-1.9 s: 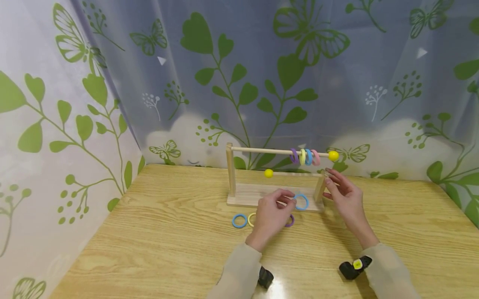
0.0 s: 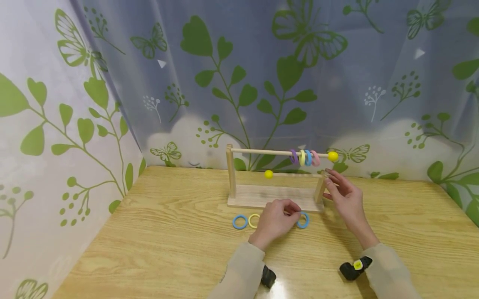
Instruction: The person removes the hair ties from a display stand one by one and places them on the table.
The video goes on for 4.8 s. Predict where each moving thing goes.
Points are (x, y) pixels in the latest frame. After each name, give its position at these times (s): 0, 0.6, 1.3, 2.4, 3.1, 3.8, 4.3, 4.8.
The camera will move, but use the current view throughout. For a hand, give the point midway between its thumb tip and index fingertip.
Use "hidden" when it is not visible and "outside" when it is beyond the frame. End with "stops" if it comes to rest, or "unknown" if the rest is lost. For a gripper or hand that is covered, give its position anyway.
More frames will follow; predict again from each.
left hand: (297, 209) (297, 207) (289, 198) (270, 181) (258, 168) (242, 150) (229, 140) (231, 144)
right hand: (323, 174) (323, 174) (323, 173) (323, 175) (323, 172) (318, 169) (316, 166) (313, 163)

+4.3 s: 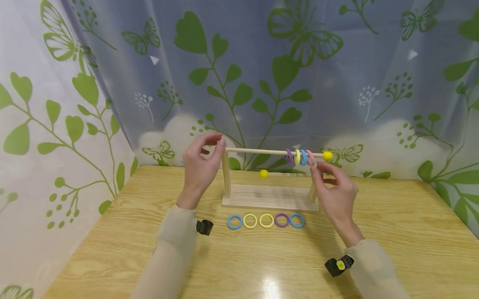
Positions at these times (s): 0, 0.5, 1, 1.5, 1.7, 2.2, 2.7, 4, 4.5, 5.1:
pink hair tie: (311, 158) (310, 158) (311, 158) (311, 157) (312, 157) (313, 158) (315, 158) (327, 156) (330, 157) (333, 156)
right hand: (311, 166) (308, 163) (308, 163) (308, 161) (308, 162) (312, 162) (315, 162) (325, 161) (330, 161) (332, 159)

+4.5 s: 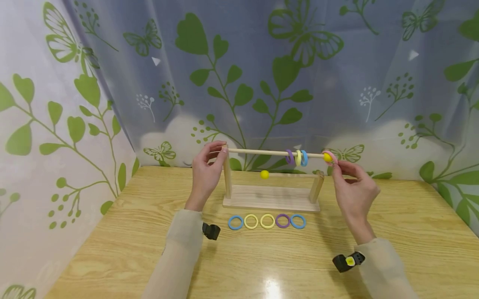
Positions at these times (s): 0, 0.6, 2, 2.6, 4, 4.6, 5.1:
pink hair tie: (331, 157) (334, 157) (340, 177) (336, 188) (318, 221) (316, 222) (314, 222)
right hand: (331, 161) (333, 160) (343, 177) (339, 188) (320, 215) (317, 217) (316, 218)

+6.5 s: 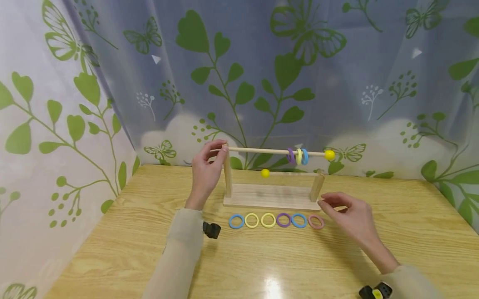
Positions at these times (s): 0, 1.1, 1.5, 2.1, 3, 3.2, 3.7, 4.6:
right hand: (317, 197) (311, 184) (310, 178) (307, 171) (302, 162) (302, 161) (301, 160) (308, 157)

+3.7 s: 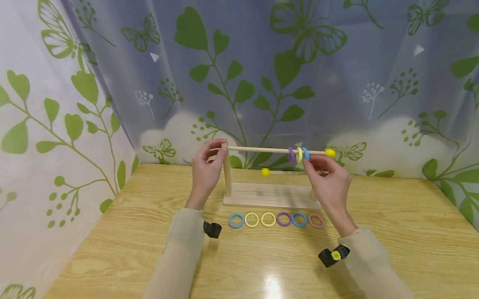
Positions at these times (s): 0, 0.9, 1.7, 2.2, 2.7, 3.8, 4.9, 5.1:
blue hair tie: (306, 154) (310, 153) (319, 152) (326, 152) (331, 152) (339, 165) (331, 184) (327, 186)
right hand: (301, 159) (309, 156) (316, 156) (323, 156) (328, 156) (339, 166) (331, 184) (328, 186)

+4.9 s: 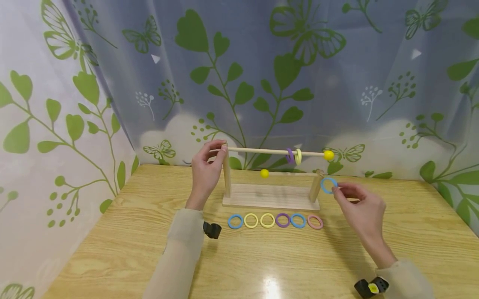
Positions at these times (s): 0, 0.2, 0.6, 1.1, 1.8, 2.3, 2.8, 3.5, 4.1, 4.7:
blue hair tie: (329, 185) (326, 188) (318, 194) (308, 202) (296, 211) (287, 217) (279, 220) (268, 227) (259, 234) (255, 237)
right hand: (330, 185) (327, 187) (320, 192) (311, 199) (300, 207) (291, 210) (282, 213) (272, 220) (263, 224) (258, 227)

